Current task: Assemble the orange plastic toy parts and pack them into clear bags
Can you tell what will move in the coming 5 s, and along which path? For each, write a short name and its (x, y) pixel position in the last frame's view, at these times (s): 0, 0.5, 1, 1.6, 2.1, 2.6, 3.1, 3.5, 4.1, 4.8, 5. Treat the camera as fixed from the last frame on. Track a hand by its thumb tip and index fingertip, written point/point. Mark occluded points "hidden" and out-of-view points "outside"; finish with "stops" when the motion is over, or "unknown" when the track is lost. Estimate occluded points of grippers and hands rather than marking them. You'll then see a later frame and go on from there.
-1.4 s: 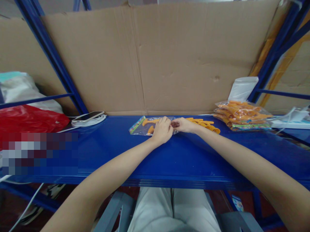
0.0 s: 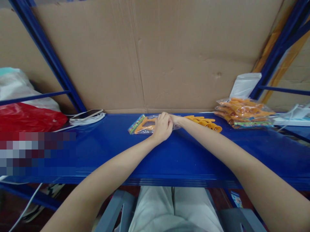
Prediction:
orange plastic toy horn: (195, 120) (195, 120) (195, 120) (186, 123) (182, 122) (184, 117) (175, 120) (173, 121) (175, 125) stops
left hand: (169, 120)/(171, 122) (169, 120)/(170, 122) (169, 121)/(169, 123) (168, 123)/(169, 125) (166, 123)/(165, 126) (172, 127)/(166, 121) (166, 122)/(165, 124) (165, 121)/(165, 124) (166, 123)/(166, 125) (169, 124)/(169, 126) (170, 124)/(170, 126)
right hand: (162, 122)/(162, 123) (165, 125)/(162, 124) (198, 116)/(193, 117) (189, 121)/(180, 116) (188, 119)/(180, 119) (192, 112)/(188, 112) (181, 120)/(176, 118) (174, 124)/(168, 122) (172, 131)/(173, 130) (178, 127)/(177, 128) (178, 126)/(176, 126)

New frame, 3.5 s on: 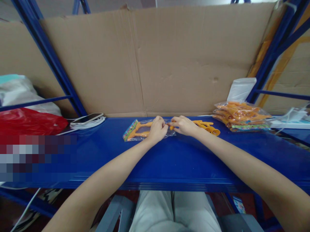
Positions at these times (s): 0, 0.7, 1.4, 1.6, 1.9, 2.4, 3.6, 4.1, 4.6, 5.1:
clear plastic bag with colorful header: (148, 131) (148, 131) (150, 131) (151, 131) (152, 131) (159, 130) (161, 131) stops
orange plastic toy horn: (145, 125) (145, 125) (145, 125) (145, 125) (145, 125) (158, 124) hidden hidden hidden hidden
left hand: (164, 125)/(164, 127) (165, 126)/(164, 128) (168, 128)/(167, 129) (168, 127)/(168, 129) (170, 125)/(170, 128) (156, 123)/(156, 122) (160, 123)/(161, 128) (166, 123)/(168, 123) stops
right hand: (173, 127)/(167, 125) (170, 134)/(171, 134) (177, 130)/(175, 131) (177, 129)/(175, 129) (176, 127)/(174, 126) (180, 126)/(179, 126) (176, 129)/(180, 132) (179, 128)/(178, 129) (173, 127)/(172, 125) (170, 130)/(170, 124)

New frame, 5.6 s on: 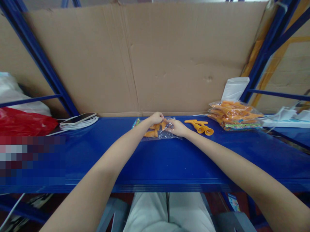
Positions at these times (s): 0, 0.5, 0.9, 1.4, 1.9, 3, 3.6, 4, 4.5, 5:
left hand: (161, 121)/(163, 121) (160, 120)/(163, 121) (161, 119)/(163, 119) (151, 127)/(155, 119) (151, 125)/(149, 117) (150, 129)/(149, 121) (150, 130)/(150, 120) (149, 127)/(150, 121) (150, 122)/(153, 123) (149, 126)/(154, 124)
right hand: (166, 130)/(163, 124) (165, 130)/(161, 124) (166, 130)/(162, 122) (167, 130)/(163, 120) (164, 126)/(162, 127) (161, 135)/(154, 133) (162, 134)/(155, 130) (164, 137)/(156, 131) (159, 140)/(153, 132) (160, 140)/(152, 134)

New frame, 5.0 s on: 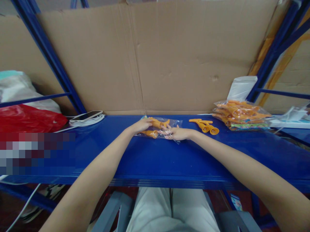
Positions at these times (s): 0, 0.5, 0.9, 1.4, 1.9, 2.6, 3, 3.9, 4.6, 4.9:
orange plastic toy horn: (201, 125) (201, 125) (200, 125) (185, 126) (188, 127) (183, 126) (182, 126) (169, 126) stops
left hand: (154, 124)/(158, 123) (155, 128)/(153, 120) (155, 128)/(153, 127) (154, 128)/(154, 126) unknown
right hand: (165, 137)/(157, 132) (173, 132)/(166, 130) (202, 123)/(197, 125) (194, 124)/(183, 120) (194, 125)/(192, 125) (192, 126)/(189, 127) (191, 127)/(189, 129) (176, 129)/(174, 130) stops

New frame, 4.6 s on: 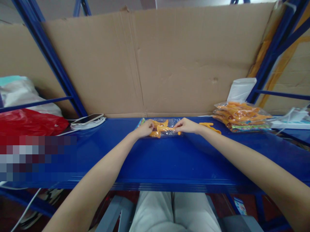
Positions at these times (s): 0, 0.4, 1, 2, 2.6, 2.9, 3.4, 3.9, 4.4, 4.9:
orange plastic toy horn: (168, 130) (169, 130) (164, 127) (162, 130) (161, 133) (161, 134) (161, 134) (161, 134) (161, 134) hidden
orange plastic toy horn: (211, 128) (211, 128) (211, 128) (211, 128) (211, 128) (211, 128) (211, 128) (211, 130) (200, 129) (199, 132)
left hand: (152, 127)/(153, 128) (152, 129)/(156, 128) (151, 120)/(152, 122) (152, 124)/(153, 123) (153, 124)/(152, 122) (152, 124)/(153, 123) (152, 123)/(153, 123) (153, 124)/(153, 123) (152, 122)/(153, 122) (165, 128)/(177, 126)
right hand: (175, 131)/(173, 133) (176, 132)/(175, 134) (169, 129)/(168, 131) (169, 130)/(166, 126) (170, 131)/(165, 129) (170, 132)/(166, 130) (173, 132)/(167, 132) (203, 121)/(201, 118) (206, 127)/(199, 124) (207, 132)/(204, 132)

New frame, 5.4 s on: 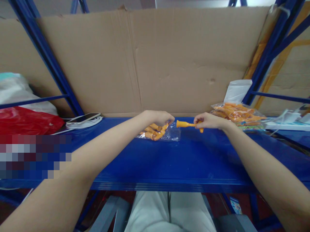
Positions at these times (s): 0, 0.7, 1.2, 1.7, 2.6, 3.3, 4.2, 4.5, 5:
clear plastic bag with colorful header: (157, 131) (156, 132) (154, 131) (154, 131) (152, 132) (155, 129) (163, 131) (168, 132) (166, 134)
orange plastic toy horn: (188, 125) (171, 126) (164, 126) (158, 129) hidden hidden hidden hidden hidden
left hand: (161, 125)/(169, 127) (163, 122)/(167, 124) (161, 120)/(164, 122) (164, 120)/(166, 123) (158, 118)/(161, 112) (157, 123)/(158, 119) (163, 119)/(160, 113) (166, 126)/(166, 123) (159, 118)/(157, 120)
right hand: (196, 126)/(196, 127) (178, 129)/(178, 128) (171, 128)/(172, 128) (162, 129)/(163, 129) (163, 130)/(161, 126) (178, 127)/(182, 135) (184, 126)/(183, 125) (186, 122)/(185, 121) (182, 123)/(182, 122)

